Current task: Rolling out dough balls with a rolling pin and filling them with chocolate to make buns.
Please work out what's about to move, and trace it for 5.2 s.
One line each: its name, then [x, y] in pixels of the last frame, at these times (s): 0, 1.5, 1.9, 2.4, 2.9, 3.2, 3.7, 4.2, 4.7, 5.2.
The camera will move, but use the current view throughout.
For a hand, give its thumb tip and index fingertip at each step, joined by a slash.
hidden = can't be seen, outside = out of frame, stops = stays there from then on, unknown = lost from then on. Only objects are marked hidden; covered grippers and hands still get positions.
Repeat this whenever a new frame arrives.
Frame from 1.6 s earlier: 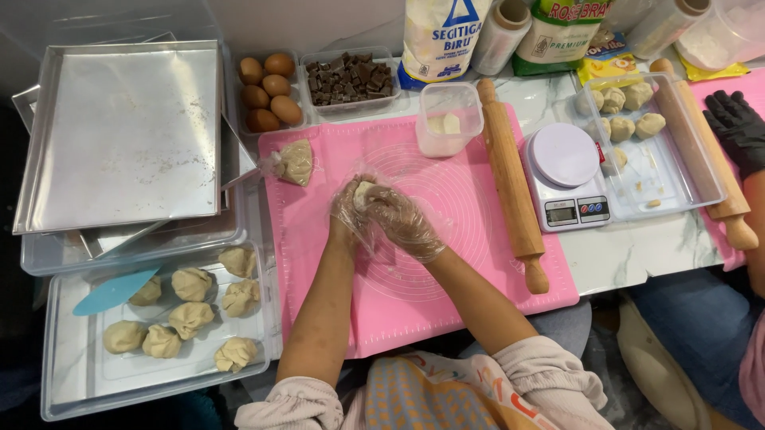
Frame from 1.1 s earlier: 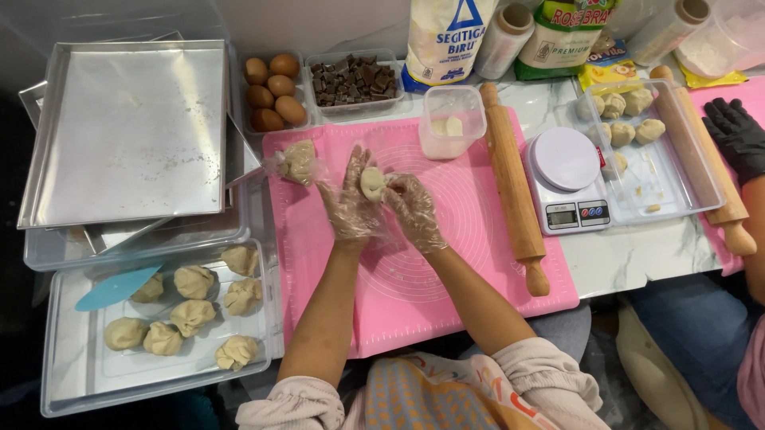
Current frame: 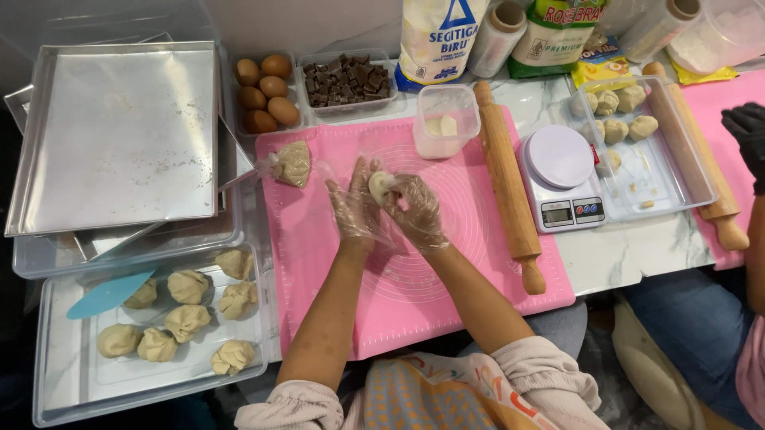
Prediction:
pale dough ball: [381, 186] [357, 197] [358, 203] [369, 196] [371, 183] [383, 182] [366, 196] [372, 202] [367, 199] [394, 175]
left hand: [330, 177]/[365, 157] [342, 169]/[357, 173] [328, 172]/[365, 169] [342, 175]/[366, 161] [342, 172]/[360, 151] [353, 168]/[371, 154] [365, 180]/[370, 180] [379, 190]/[378, 175] [346, 169]/[375, 165] [315, 181]/[374, 164]
right hand: [387, 190]/[388, 189] [374, 200]/[375, 193] [368, 213]/[369, 216] [372, 202]/[374, 198] [377, 197]/[380, 176] [383, 191]/[388, 181] [376, 200]/[378, 190] [378, 198]/[376, 193] [383, 193]/[382, 186] [393, 181]/[402, 157]

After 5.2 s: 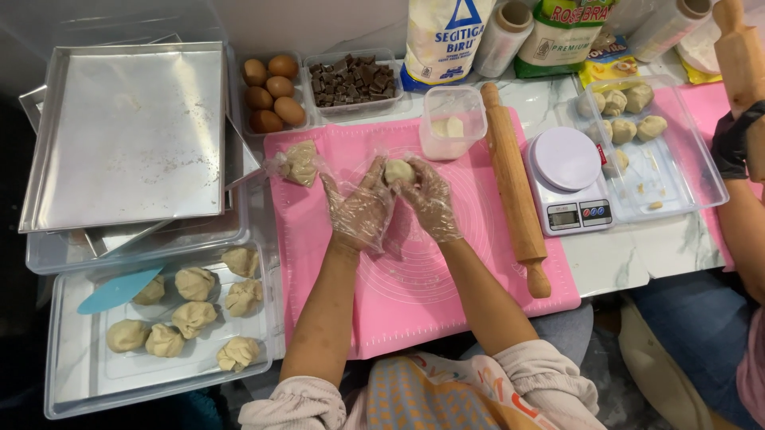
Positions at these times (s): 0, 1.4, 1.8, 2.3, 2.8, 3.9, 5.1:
pale dough ball: [398, 174] [412, 219] hidden hidden hidden [407, 207] hidden
left hand: [320, 180]/[378, 164] [298, 177]/[347, 155] [298, 178]/[346, 155] [300, 177]/[351, 156] [298, 180]/[349, 156] [297, 181]/[351, 154] [302, 181]/[355, 157]
right hand: [397, 181]/[405, 157] [417, 220]/[428, 188] [383, 245]/[373, 221] [375, 222]/[390, 194] [381, 207]/[404, 176] [417, 204]/[412, 181] [383, 225]/[409, 190]

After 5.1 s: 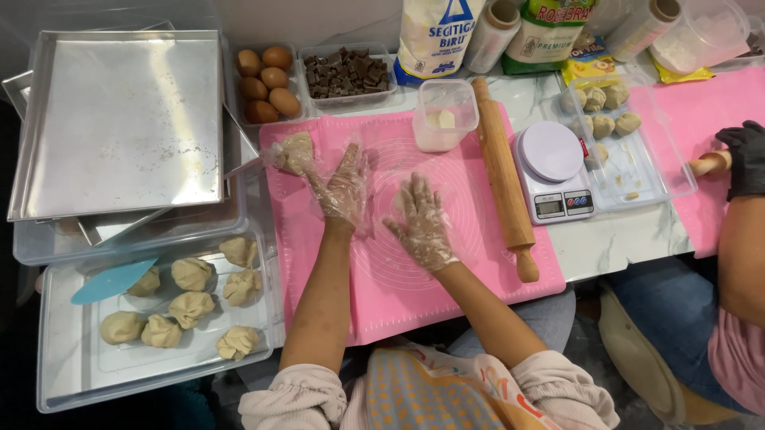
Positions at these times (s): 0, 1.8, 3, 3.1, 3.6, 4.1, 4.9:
pale dough ball: hidden [388, 178] [393, 193] [393, 193] [403, 222] hidden hidden
left hand: [302, 171]/[353, 148] [326, 175]/[352, 155] [329, 174]/[351, 150] [316, 173]/[336, 147] [314, 180]/[332, 152] [313, 177]/[331, 153] [308, 176]/[330, 147]
right hand: [383, 214]/[407, 180] [390, 194]/[388, 161] [420, 173]/[417, 159] [404, 174]/[397, 170] [390, 228]/[395, 212] [396, 256]/[386, 227] [387, 216]/[380, 189]

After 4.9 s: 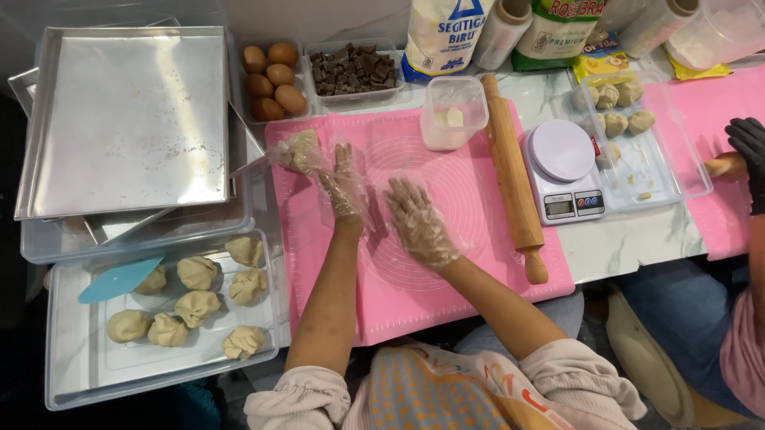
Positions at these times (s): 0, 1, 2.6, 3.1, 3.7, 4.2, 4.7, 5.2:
left hand: [313, 176]/[335, 146] [317, 175]/[347, 144] [347, 181]/[359, 156] [372, 199]/[394, 169] [359, 173]/[350, 155] [352, 171]/[356, 144] [354, 173]/[360, 149] [358, 178]/[363, 153]
right hand: [392, 217]/[386, 190] [406, 223]/[402, 190] [439, 184]/[441, 158] [414, 199]/[413, 172] [397, 229]/[393, 193] [423, 168]/[415, 166] [396, 214]/[396, 181] [398, 185]/[394, 173]

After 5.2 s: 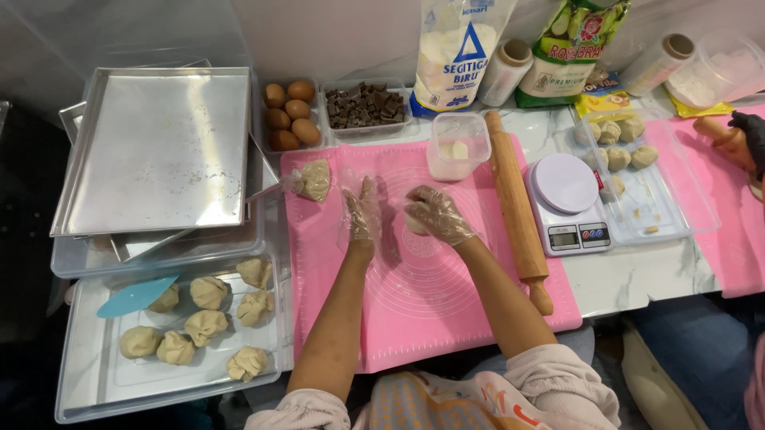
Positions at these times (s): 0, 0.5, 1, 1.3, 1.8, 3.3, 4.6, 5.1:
pale dough ball: [417, 220] [422, 210] [414, 217] [417, 226] [425, 209] [411, 227] [396, 232] [398, 217]
left hand: [368, 204]/[373, 181] [373, 210]/[375, 185] [371, 215]/[372, 188] [369, 206]/[378, 185] [352, 198]/[377, 182] [392, 201]/[384, 179] [354, 200]/[353, 177] [365, 213]/[364, 184]
right hand: [406, 211]/[402, 200] [414, 220]/[417, 191] [404, 225]/[403, 199] [416, 233]/[424, 214] [433, 218]/[420, 192] [438, 201]/[435, 183] [400, 247]/[404, 225] [391, 237]/[399, 204]

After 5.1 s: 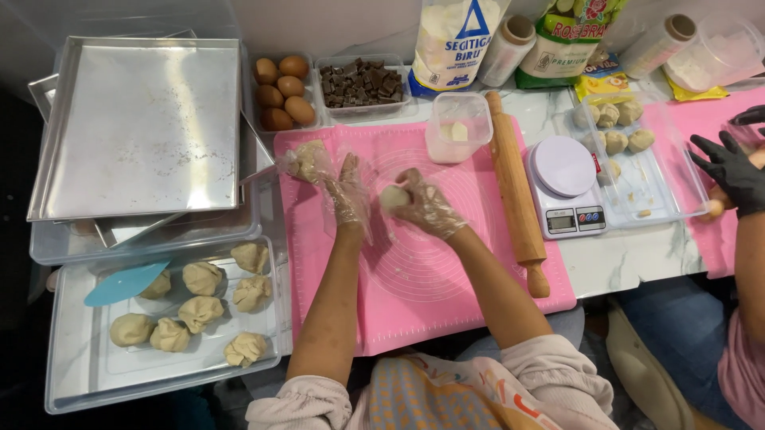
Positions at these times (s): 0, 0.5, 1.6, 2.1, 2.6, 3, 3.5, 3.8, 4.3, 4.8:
pale dough ball: [394, 199] [404, 198] [410, 204] [429, 210] [410, 218] [413, 222] [406, 218] [407, 218] [403, 231] hidden
left hand: [357, 195]/[356, 165] [335, 197]/[353, 165] [362, 188]/[371, 159] [389, 182]/[428, 173] [350, 184]/[357, 159] [355, 221]/[353, 194] [389, 237]/[389, 214] [381, 227]/[382, 203] [356, 228]/[359, 201] [354, 225]/[360, 196]
right hand: [387, 220]/[395, 186] [410, 217]/[397, 196] [400, 211]/[401, 193] [458, 190]/[444, 168] [415, 232]/[409, 197] [399, 252]/[398, 210] [435, 220]/[429, 190] [446, 216]/[434, 189] [393, 238]/[393, 208] [390, 192]/[400, 180]

